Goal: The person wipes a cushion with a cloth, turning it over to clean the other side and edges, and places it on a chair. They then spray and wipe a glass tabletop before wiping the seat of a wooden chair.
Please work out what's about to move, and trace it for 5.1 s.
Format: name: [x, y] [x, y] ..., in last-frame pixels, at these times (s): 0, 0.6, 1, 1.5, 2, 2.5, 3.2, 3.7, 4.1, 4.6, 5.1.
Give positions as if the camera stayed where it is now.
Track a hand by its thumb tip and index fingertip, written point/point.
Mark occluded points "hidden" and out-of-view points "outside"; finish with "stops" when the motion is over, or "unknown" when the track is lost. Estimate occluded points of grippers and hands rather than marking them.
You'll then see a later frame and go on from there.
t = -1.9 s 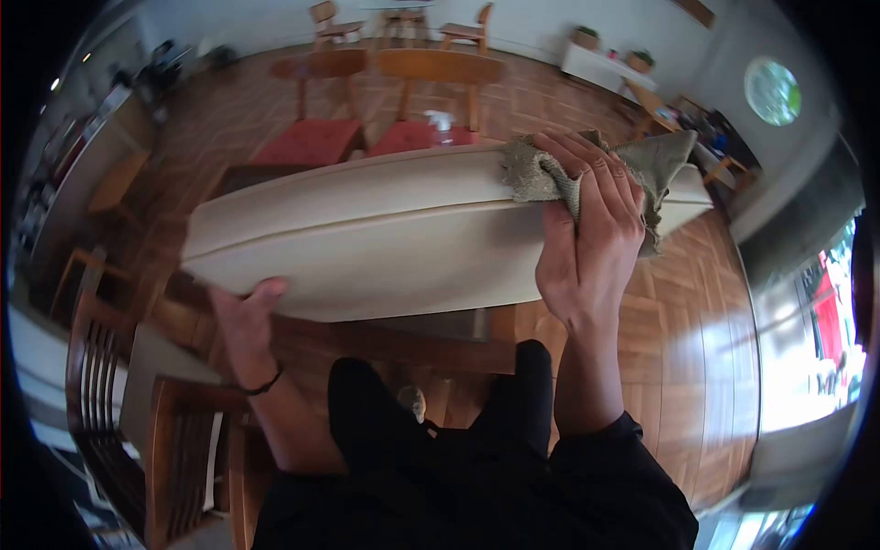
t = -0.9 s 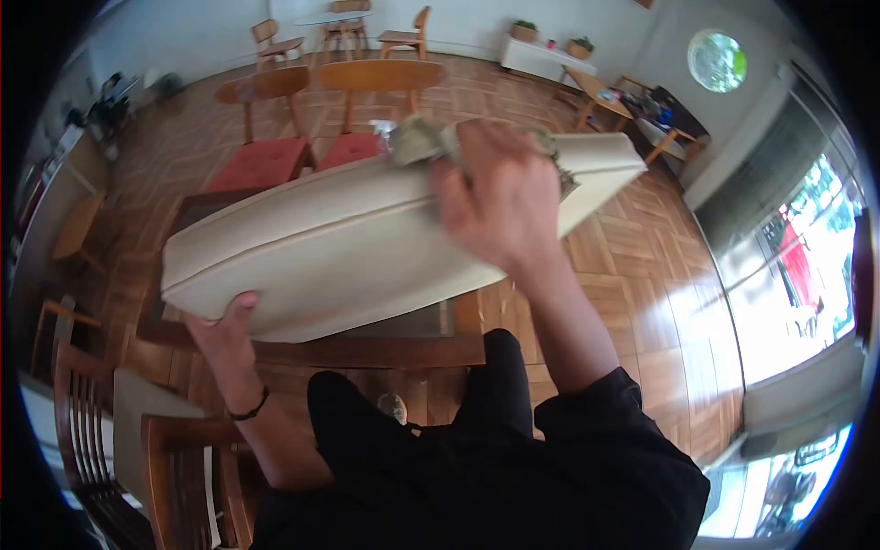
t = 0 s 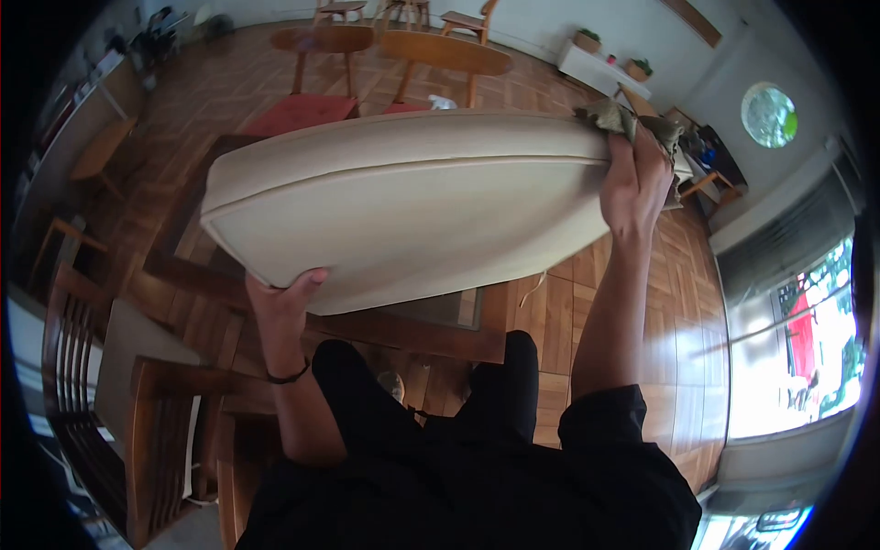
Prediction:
beige seat cushion: [413, 213] [457, 226] [348, 250] [455, 224] [422, 217] [474, 199] [535, 195] [318, 194] [386, 199] [415, 190] [306, 209]
olive green cloth: [633, 126] [297, 190] [351, 155] [671, 149] [595, 128] [324, 157] [703, 43] [779, 59] [681, 84] [659, 75] [358, 20]
left hand: [329, 268]/[296, 236] [315, 264]/[260, 221] [324, 295]/[297, 255] [307, 287]/[272, 257] [328, 281]/[302, 252] [331, 269]/[281, 224] [214, 313]/[197, 272] [109, 405]/[119, 301] [235, 299]/[158, 233] [231, 292]/[169, 251] [269, 265]/[162, 224]
right hand: [615, 128]/[613, 134] [172, 256]/[192, 229] [336, 189]/[363, 166] [675, 160]/[671, 164] [588, 138]/[585, 128] [196, 241]/[201, 209] unknown

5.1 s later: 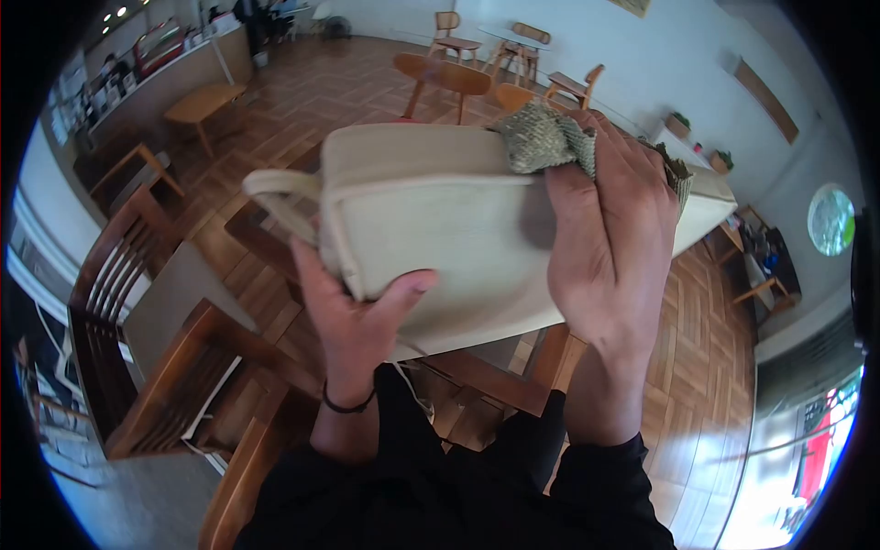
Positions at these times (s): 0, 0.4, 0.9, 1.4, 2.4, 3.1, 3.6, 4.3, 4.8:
beige seat cushion: [474, 241] [615, 221] [477, 229] [477, 214] [474, 340] [469, 318] [474, 302] stops
olive green cloth: [564, 142] [340, 154] [682, 151] [682, 230] [613, 347] [608, 302] [471, 247] [467, 250] [434, 275]
clear spray bottle: [543, 180] [543, 180] [543, 180] [543, 180] [543, 180] [543, 180] [543, 180] [550, 167] [523, 314]
left hand: [431, 270]/[335, 204] [408, 241]/[331, 186] [387, 245]/[312, 189] [342, 273]/[304, 221] [400, 259]/[395, 278] [413, 235]/[394, 244] [477, 245]/[479, 242] [470, 246]/[470, 241] [438, 262]/[431, 255]
right hand: [566, 162]/[562, 113] [332, 187]/[352, 145] [683, 162]/[671, 157] [701, 218]/[694, 214] [614, 349]/[597, 352] [619, 291]/[608, 292] [539, 194]/[555, 197] [555, 160]/[566, 154] [519, 286]/[519, 277]

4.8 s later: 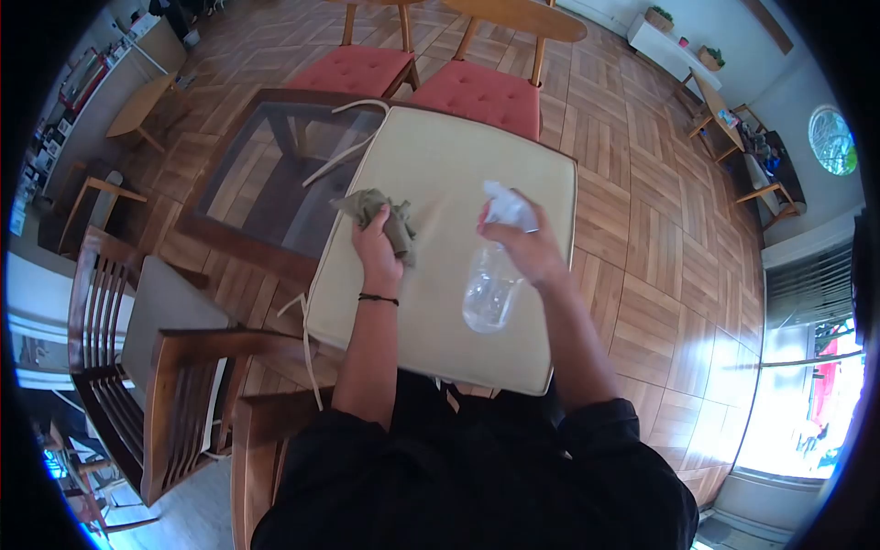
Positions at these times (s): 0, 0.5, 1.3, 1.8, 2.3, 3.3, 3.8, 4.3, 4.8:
olive green cloth: [385, 223] [347, 293] [255, 390] [248, 343] [431, 279] [487, 270] [468, 328] [508, 239] [504, 296]
clear spray bottle: [496, 268] [539, 298] [294, 237] [276, 206] stops
left hand: [385, 207]/[377, 199] [347, 279]/[339, 270] [261, 390]/[232, 371] [251, 347]/[241, 330] [416, 282]/[421, 277] [432, 255]/[415, 251] [377, 328]/[354, 298] [364, 304]/[328, 286] [363, 304]/[329, 285]
right hand: [487, 228]/[487, 215] [549, 252]/[558, 247] [263, 224]/[282, 200] [244, 201]/[262, 172] [435, 288]/[438, 286] [536, 270]/[546, 259] [484, 336]/[479, 305] [493, 238]/[501, 205] [495, 316]/[500, 276]

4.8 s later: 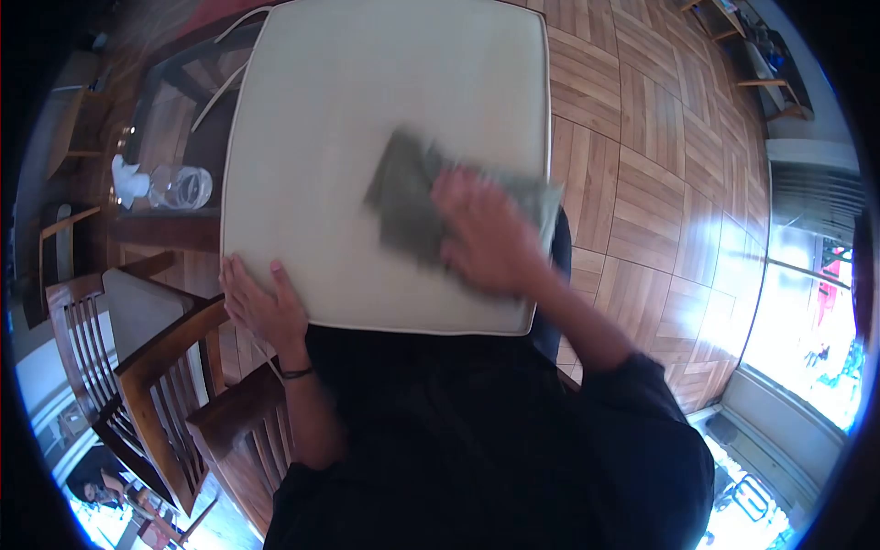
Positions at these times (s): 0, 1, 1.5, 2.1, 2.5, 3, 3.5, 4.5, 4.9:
beige seat cushion: [385, 162] [390, 158] [367, 164] [333, 176] [315, 183] [292, 185] [279, 213] [325, 236] [326, 239]
olive green cloth: [454, 213] [430, 241] [401, 35] [317, 281] [306, 75] [272, 80] [275, 298] [305, 327] [247, 318]
left hand: [276, 263]/[233, 254] [275, 266]/[234, 255] [276, 266]/[230, 260] [233, 320]/[227, 296] [238, 311]/[232, 299] [240, 315]/[236, 297] [228, 343]/[234, 306] [256, 304]/[258, 288] [254, 311]/[254, 289]
right hand: [444, 243]/[443, 185] [410, 289]/[395, 229] [372, 20]/outside [323, 332]/[286, 295] [282, 78]/[281, 41] [249, 98]/[236, 78] [260, 249]/[262, 245] [334, 351]/[302, 329] [245, 331]/[215, 314]

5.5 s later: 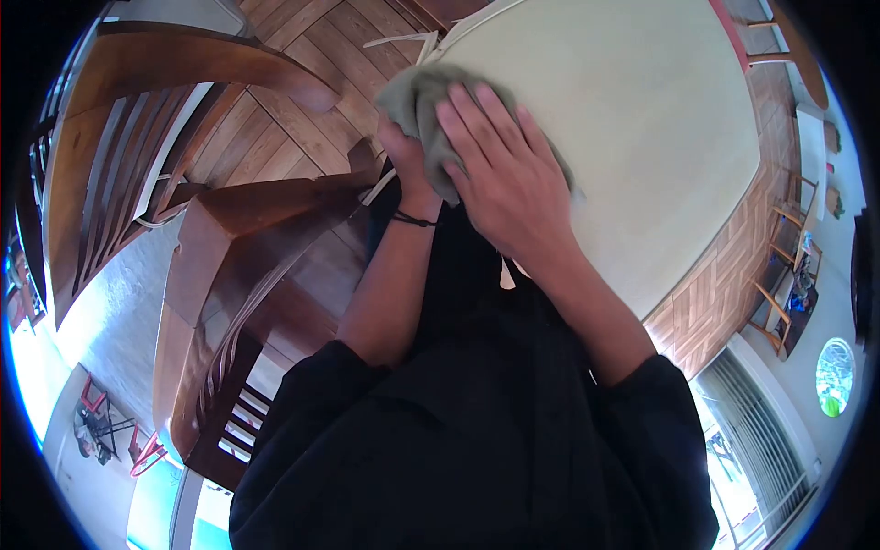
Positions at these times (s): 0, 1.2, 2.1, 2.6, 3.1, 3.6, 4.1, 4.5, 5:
beige seat cushion: [605, 144] [618, 172] [705, 189] [716, 152] [699, 107] [670, 83] [707, 144] [700, 158] [675, 150]
olive green cloth: [461, 131] [594, 295] [666, 282] [737, 159] [725, 94] outside [741, 141] [713, 213] [640, 272]
left hand: [402, 98]/[416, 88] [413, 77]/[412, 60] [617, 188]/[616, 125] [617, 193]/[604, 121] [614, 194]/[597, 122] [614, 192]/[595, 122] [620, 193]/[614, 125] [619, 193]/[618, 130] [566, 114]/[518, 39]
right hand: [450, 163]/[444, 105] [570, 315]/[586, 280] [672, 281]/[697, 266] [755, 158]/[767, 161] [729, 69]/[741, 63] outside [753, 135]/[762, 133] [707, 224]/[728, 213] [602, 283]/[635, 245]

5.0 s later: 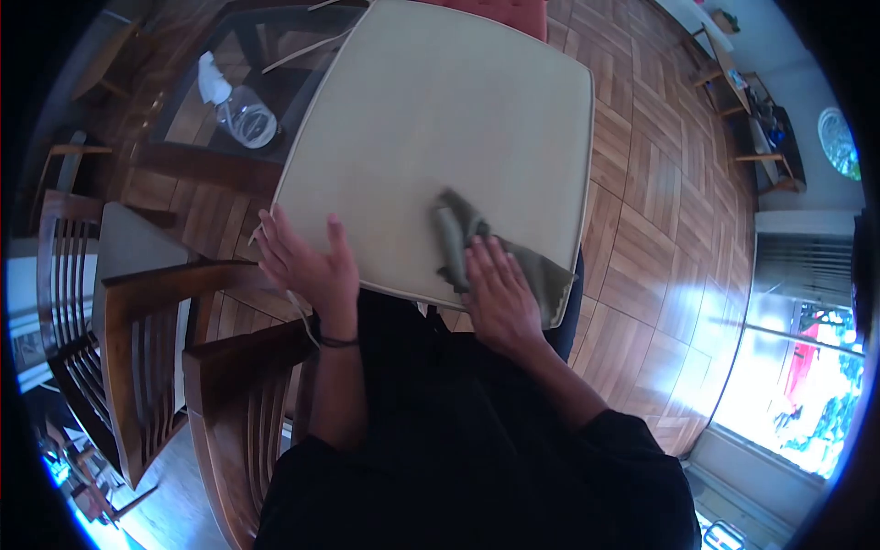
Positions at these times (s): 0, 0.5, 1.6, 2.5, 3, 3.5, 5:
beige seat cushion: [440, 158] [422, 156] [389, 160] [379, 142] [418, 149] [477, 156] [467, 176]
olive green cloth: [495, 261] [461, 129] [372, 238] [413, 42] [386, 149] [512, 249] [525, 257]
left hand: [336, 217]/[281, 204] [328, 215]/[281, 202] [267, 243]/[252, 233] [276, 238]/[276, 226] [279, 240]/[272, 227] [288, 224]/[268, 222] [296, 220]/[270, 221]
right hand: [469, 293]/[472, 247] [448, 121]/[447, 81] [361, 278]/[342, 236] [369, 15]/outside [370, 161]/[373, 119] [499, 254]/[528, 216] [500, 272]/[523, 230]

